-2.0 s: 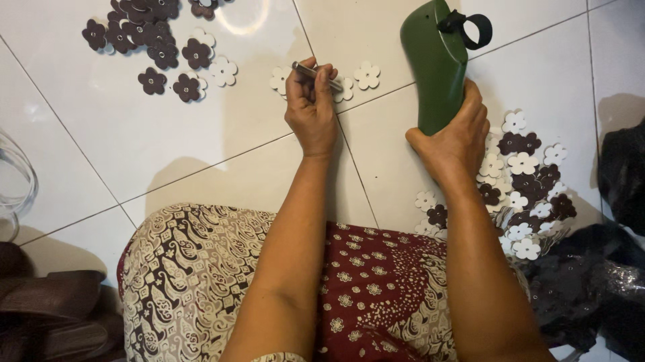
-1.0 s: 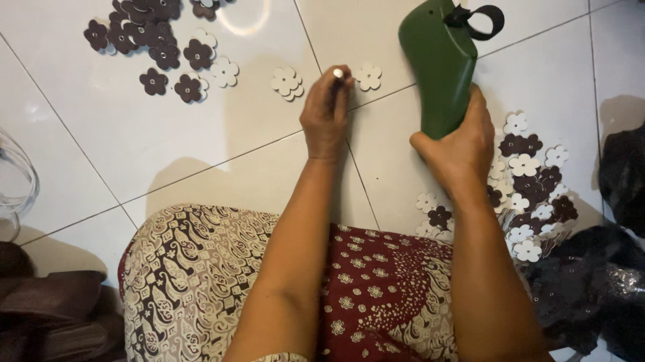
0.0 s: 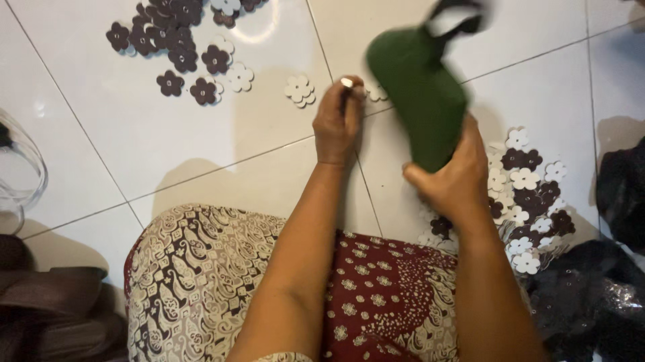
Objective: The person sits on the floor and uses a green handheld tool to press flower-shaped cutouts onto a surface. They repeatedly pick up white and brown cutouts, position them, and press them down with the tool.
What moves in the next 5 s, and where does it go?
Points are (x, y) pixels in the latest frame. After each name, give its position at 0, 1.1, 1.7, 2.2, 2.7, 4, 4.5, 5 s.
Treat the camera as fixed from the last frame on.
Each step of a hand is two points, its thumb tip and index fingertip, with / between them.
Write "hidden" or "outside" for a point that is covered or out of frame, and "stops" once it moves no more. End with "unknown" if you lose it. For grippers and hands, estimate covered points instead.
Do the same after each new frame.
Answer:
green plastic shoe last: (421, 96) (466, 75) (462, 76) (462, 75) (461, 76) (440, 89) (462, 76) (488, 69)
metal punch rod: (346, 89) (276, 79) (338, 78) (336, 77) (344, 70) (380, 78) (351, 72) (371, 78)
white flower cutout: (297, 87) (295, 86) (360, 88) (373, 87) (373, 87) (373, 87) (373, 87) (375, 95)
left hand: (352, 96)/(348, 82) (303, 83)/(275, 70) (356, 76)/(348, 74) (345, 69)/(336, 53) (361, 65)/(351, 58) (384, 80)/(382, 65) (366, 76)/(366, 68) (385, 95)/(368, 78)
right hand: (411, 165)/(459, 105) (434, 138)/(493, 96) (434, 139)/(493, 95) (432, 140)/(491, 96) (431, 140)/(492, 95) (434, 156)/(485, 94) (430, 152)/(482, 101) (449, 130)/(505, 91)

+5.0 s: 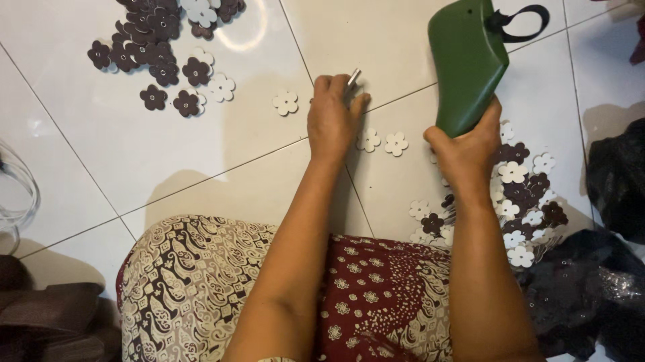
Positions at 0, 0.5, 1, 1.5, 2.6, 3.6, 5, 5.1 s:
green plastic shoe last: (467, 65) (468, 67) (451, 72) (451, 73) (450, 76) (428, 88) (455, 72) (455, 72)
metal punch rod: (352, 80) (340, 105) (298, 97) (314, 80) (335, 76) (359, 84) (199, 59) (181, 52)
white flower cutout: (357, 98) (424, 172) stops
white flower cutout: (285, 103) (285, 103) (325, 100) (402, 186) stops
left hand: (367, 97)/(349, 81) (353, 111)/(348, 100) (319, 99)/(307, 104) (323, 79)/(310, 58) (347, 83)/(340, 63) (361, 90)/(359, 73) (217, 58)/(189, 43) (214, 60)/(178, 44)
right hand: (432, 128)/(485, 87) (433, 131)/(479, 93) (425, 137)/(475, 94) (425, 138)/(475, 94) (424, 138)/(475, 92) (407, 162)/(443, 101) (428, 133)/(484, 90) (428, 133)/(485, 90)

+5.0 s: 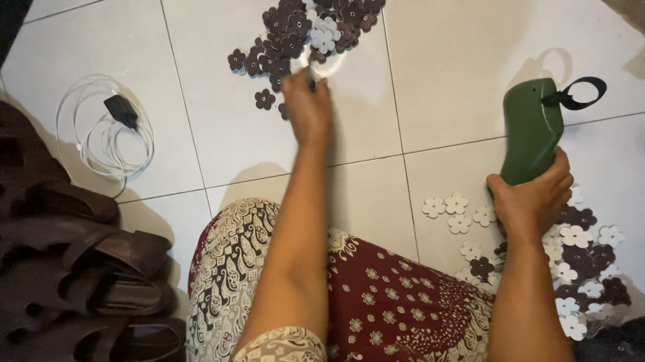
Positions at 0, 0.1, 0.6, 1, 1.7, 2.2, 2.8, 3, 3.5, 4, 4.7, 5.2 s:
green plastic shoe last: (531, 129) (531, 129) (530, 129) (526, 129) (527, 129) (526, 129) (525, 129) (525, 129) (525, 129) (570, 124) (504, 137) (551, 132)
metal punch rod: (310, 76) (299, 69) (413, 109) (381, 96) (439, 116) (435, 106) (426, 112) (427, 113) (434, 112) (465, 127) (446, 119) (432, 113)
white flower cutout: (324, 101) (324, 101) (394, 116) (456, 129) stops
brown and white flower cutout: (308, 84) (308, 84) (411, 121) (385, 109) hidden hidden hidden hidden (409, 126) (409, 126) (409, 126) (416, 126)
left hand: (325, 78)/(307, 63) (321, 79)/(297, 62) (419, 126)/(411, 112) (400, 109)/(383, 101) (444, 126)/(442, 113) (438, 107)/(435, 92) (429, 108)/(424, 93) (431, 108)/(426, 92) (438, 115)/(436, 97) (457, 133)/(468, 117) (458, 133)/(466, 115) (438, 123)/(433, 107)
right hand: (493, 179)/(558, 150) (493, 179)/(560, 151) (492, 179)/(560, 150) (491, 179)/(560, 149) (491, 179)/(559, 149) (490, 179)/(558, 149) (490, 180)/(557, 149) (491, 180)/(558, 149) (490, 181)/(559, 149) (503, 181)/(568, 152) (486, 197)/(536, 156) (502, 178)/(547, 158)

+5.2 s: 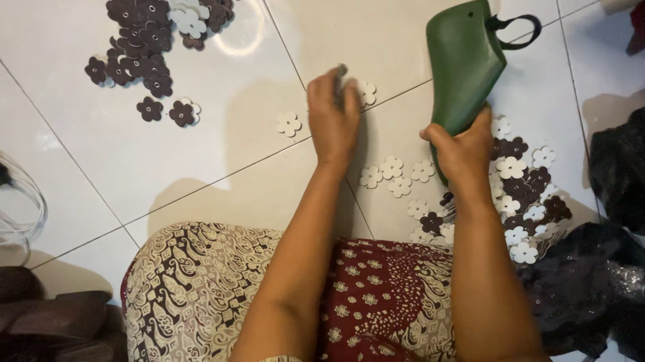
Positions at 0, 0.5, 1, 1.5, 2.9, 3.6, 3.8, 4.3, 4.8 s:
green plastic shoe last: (465, 68) (445, 70) (443, 71) (442, 72) (441, 74) (439, 71) (489, 74) (454, 77) (430, 67)
metal punch rod: (340, 78) (314, 86) (289, 96) (297, 95) (296, 95) (330, 93) (332, 93) (333, 93) (291, 104)
brown and white flower cutout: (325, 98) (334, 95) (410, 153) stops
left hand: (348, 87)/(339, 71) (327, 94)/(328, 76) (292, 92)/(284, 80) (301, 92)/(293, 79) (298, 93)/(288, 74) (334, 95)/(332, 83) (334, 96)/(333, 84) (335, 97)/(333, 84) (300, 98)/(295, 85)
right hand: (428, 130)/(468, 97) (418, 136)/(471, 92) (418, 136)/(470, 93) (417, 136)/(469, 93) (417, 138)/(468, 92) (418, 133)/(461, 86) (408, 153)/(449, 102) (405, 160)/(443, 102) (409, 135)/(451, 90)

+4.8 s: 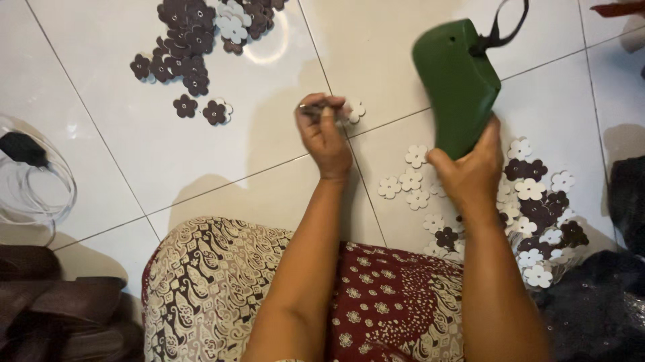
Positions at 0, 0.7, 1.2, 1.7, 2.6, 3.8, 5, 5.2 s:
green plastic shoe last: (458, 85) (457, 91) (456, 90) (454, 91) (452, 92) (486, 96) (484, 84) (473, 88)
metal punch rod: (321, 111) (346, 131) (353, 110) (342, 96) (349, 96) (384, 100) (316, 103) (211, 107)
white flower cutout: (314, 130) (314, 130) (368, 113) (406, 215) stops
left hand: (329, 106)/(325, 94) (358, 131)/(349, 121) (365, 112)/(348, 100) (346, 93)/(337, 78) (357, 95)/(348, 84) (385, 105)/(382, 94) (327, 114)/(320, 107) (238, 107)/(211, 97)
right hand: (432, 149)/(476, 108) (437, 150)/(488, 107) (436, 149)/(490, 107) (436, 149)/(489, 107) (434, 152)/(489, 106) (431, 171)/(478, 118) (450, 141)/(503, 107) (447, 146)/(503, 107)

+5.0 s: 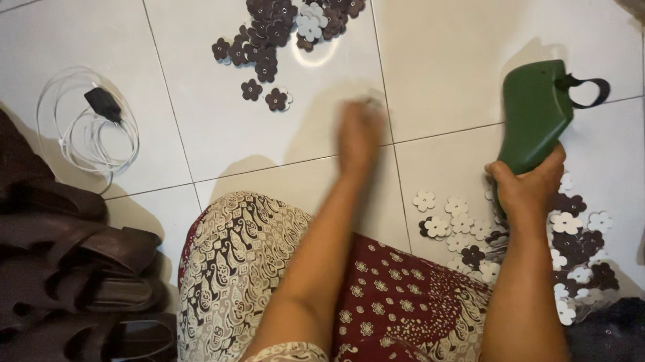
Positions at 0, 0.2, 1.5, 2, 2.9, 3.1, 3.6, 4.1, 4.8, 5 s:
green plastic shoe last: (534, 114) (523, 116) (515, 116) (514, 117) (518, 113) (568, 126) (534, 125) (550, 122) (546, 119) (543, 120)
metal punch rod: (369, 106) (273, 95) (400, 105) (408, 110) (439, 120) (439, 121) (438, 119) (386, 103) (366, 122) (397, 124)
brown and white flower cutout: (276, 100) (279, 99) hidden hidden (388, 125) (388, 125) (388, 125) (388, 125) (387, 125) (412, 129)
left hand: (378, 118)/(372, 110) (297, 98)/(274, 86) (406, 113)/(406, 94) (413, 107)/(405, 93) (438, 124)/(444, 110) (438, 125)/(443, 112) (438, 124)/(441, 112) (396, 107)/(396, 90) (382, 125)/(370, 115) (404, 127)/(395, 118)
right hand: (490, 163)/(550, 138) (486, 168)/(550, 139) (482, 169)/(544, 136) (481, 170)/(545, 136) (486, 168)/(542, 133) (491, 184)/(542, 146) (482, 188)/(534, 142) (504, 167)/(534, 142) (502, 163)/(524, 144) (500, 163)/(524, 143)

